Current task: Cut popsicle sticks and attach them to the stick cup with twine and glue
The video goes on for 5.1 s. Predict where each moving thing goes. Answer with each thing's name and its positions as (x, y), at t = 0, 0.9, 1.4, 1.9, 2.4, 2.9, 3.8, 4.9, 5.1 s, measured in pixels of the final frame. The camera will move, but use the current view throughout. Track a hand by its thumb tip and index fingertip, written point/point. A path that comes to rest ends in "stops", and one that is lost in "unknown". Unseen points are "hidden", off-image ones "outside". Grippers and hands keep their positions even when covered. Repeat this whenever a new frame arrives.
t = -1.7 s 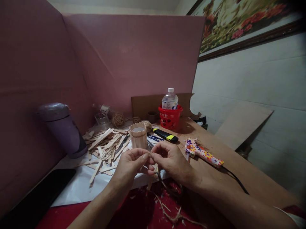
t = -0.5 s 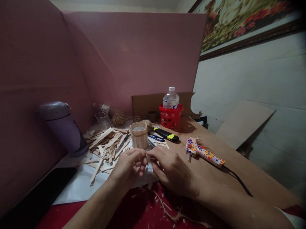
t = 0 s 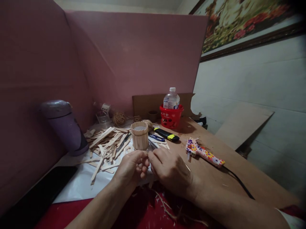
left hand: (148, 156)/(148, 159) (153, 152)/(151, 156) (153, 152)/(150, 158) (153, 151)/(149, 157) (154, 152)/(152, 155) (154, 151)/(151, 154) (152, 152)/(149, 158) (152, 148)/(150, 156) (154, 150)/(151, 156)
right hand: (151, 161)/(150, 162) (148, 152)/(153, 158) (151, 150)/(154, 157) (149, 152)/(154, 159) (150, 152)/(153, 158) (150, 152)/(153, 159) (149, 156)/(152, 160) stops

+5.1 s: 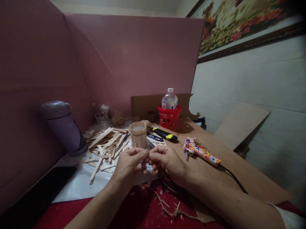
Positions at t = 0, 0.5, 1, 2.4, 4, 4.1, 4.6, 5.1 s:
popsicle stick cup: (138, 135) (138, 135) (138, 135) (137, 136) (137, 143) stops
floral hot glue gun: (200, 151) (200, 151) (200, 151) (200, 151) (205, 133) (198, 136) (168, 145) (163, 147)
short piece of twine: (149, 153) (147, 153) (148, 154) (124, 142) (132, 123) (132, 123) (131, 120) (130, 121)
left hand: (151, 150)/(149, 155) (150, 151)/(146, 154) (151, 150)/(148, 156) (125, 137)/(126, 144) (132, 125)/(132, 129) (132, 125)/(132, 128) (129, 120)/(129, 123) (128, 120)/(127, 124)
right hand: (147, 155)/(151, 158) (150, 151)/(150, 156) (146, 156)/(151, 158) (131, 142)/(139, 127) (197, 139)/(202, 145) (193, 141)/(199, 155) (158, 149)/(163, 172) (155, 149)/(156, 170)

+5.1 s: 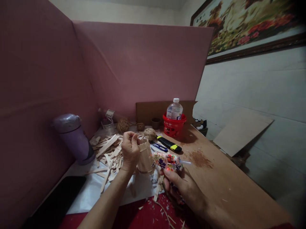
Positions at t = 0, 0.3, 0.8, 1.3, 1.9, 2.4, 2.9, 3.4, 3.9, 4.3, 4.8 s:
floral hot glue gun: (171, 164) (170, 164) (170, 164) (170, 164) (168, 166) (167, 166) (169, 163) (178, 154) (198, 156) (204, 163) (204, 163)
short piece of twine: (139, 135) (139, 135) (139, 135) (139, 135) (139, 135) (139, 135) (137, 135) (134, 136) (138, 136) (139, 137) (142, 141)
right hand: (164, 167)/(165, 187) (163, 168)/(165, 189) (163, 167)/(160, 180) (162, 167)/(165, 188) (161, 169)/(166, 192) (161, 170)/(165, 193) (163, 168)/(164, 190) (172, 157)/(173, 176) (197, 158)/(198, 153) (182, 150)/(177, 149) (147, 144)/(144, 145)

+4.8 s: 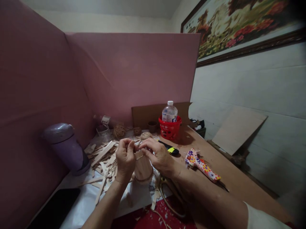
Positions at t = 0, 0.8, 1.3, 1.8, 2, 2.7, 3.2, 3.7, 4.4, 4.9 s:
popsicle stick cup: (142, 165) (141, 162) (141, 163) (141, 163) (141, 162) (142, 162) (142, 162) (143, 161) stops
short piece of twine: (137, 147) (142, 146) (142, 150) (141, 151) (142, 151) stops
left hand: (133, 141)/(134, 145) (140, 150)/(140, 154) (142, 150)/(140, 155) (143, 150)/(140, 155) (143, 149)/(141, 155) (144, 150)/(140, 155) (144, 150)/(140, 156) (142, 149)/(143, 153) (139, 149)/(139, 147) (140, 150)/(140, 148)
right hand: (143, 150)/(139, 151) (146, 147)/(141, 144) (146, 152)/(142, 153) (143, 153)/(141, 153) (142, 152)/(141, 153) (143, 153)/(142, 153) (144, 152)/(144, 153) (144, 150)/(145, 152) (149, 149)/(149, 151) (146, 152)/(146, 154)

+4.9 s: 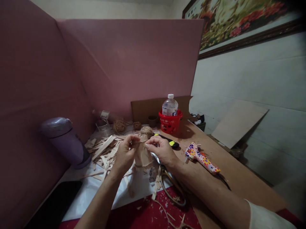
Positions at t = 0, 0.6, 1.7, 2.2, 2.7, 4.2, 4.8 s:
left hand: (139, 144)/(140, 141) (139, 144)/(140, 142) (139, 144)/(140, 142) (141, 145)/(142, 142) (128, 187)/(130, 193) (147, 151)/(140, 148) (146, 147)/(145, 138)
right hand: (146, 145)/(146, 147) (146, 146)/(146, 147) (145, 151)/(146, 150) (148, 139)/(141, 135) (149, 141)/(143, 141) (149, 144)/(145, 142) (150, 144)/(145, 141)

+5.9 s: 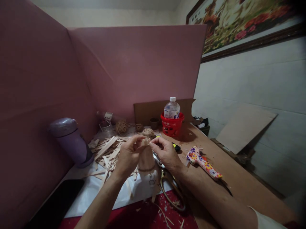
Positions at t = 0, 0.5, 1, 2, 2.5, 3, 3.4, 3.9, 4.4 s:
left hand: (146, 145)/(147, 142) (148, 146)/(149, 147) (147, 146)/(150, 147) (149, 148)/(151, 149) (148, 147)/(149, 148) (144, 147)/(147, 140) (143, 148)/(146, 143) stops
right hand: (150, 143)/(150, 147) (151, 144)/(150, 147) (152, 147)/(147, 148) (150, 143)/(153, 149) (150, 144)/(151, 148) (154, 144)/(154, 147) (171, 155)/(167, 159) (172, 158)/(168, 162) (171, 161)/(169, 164)

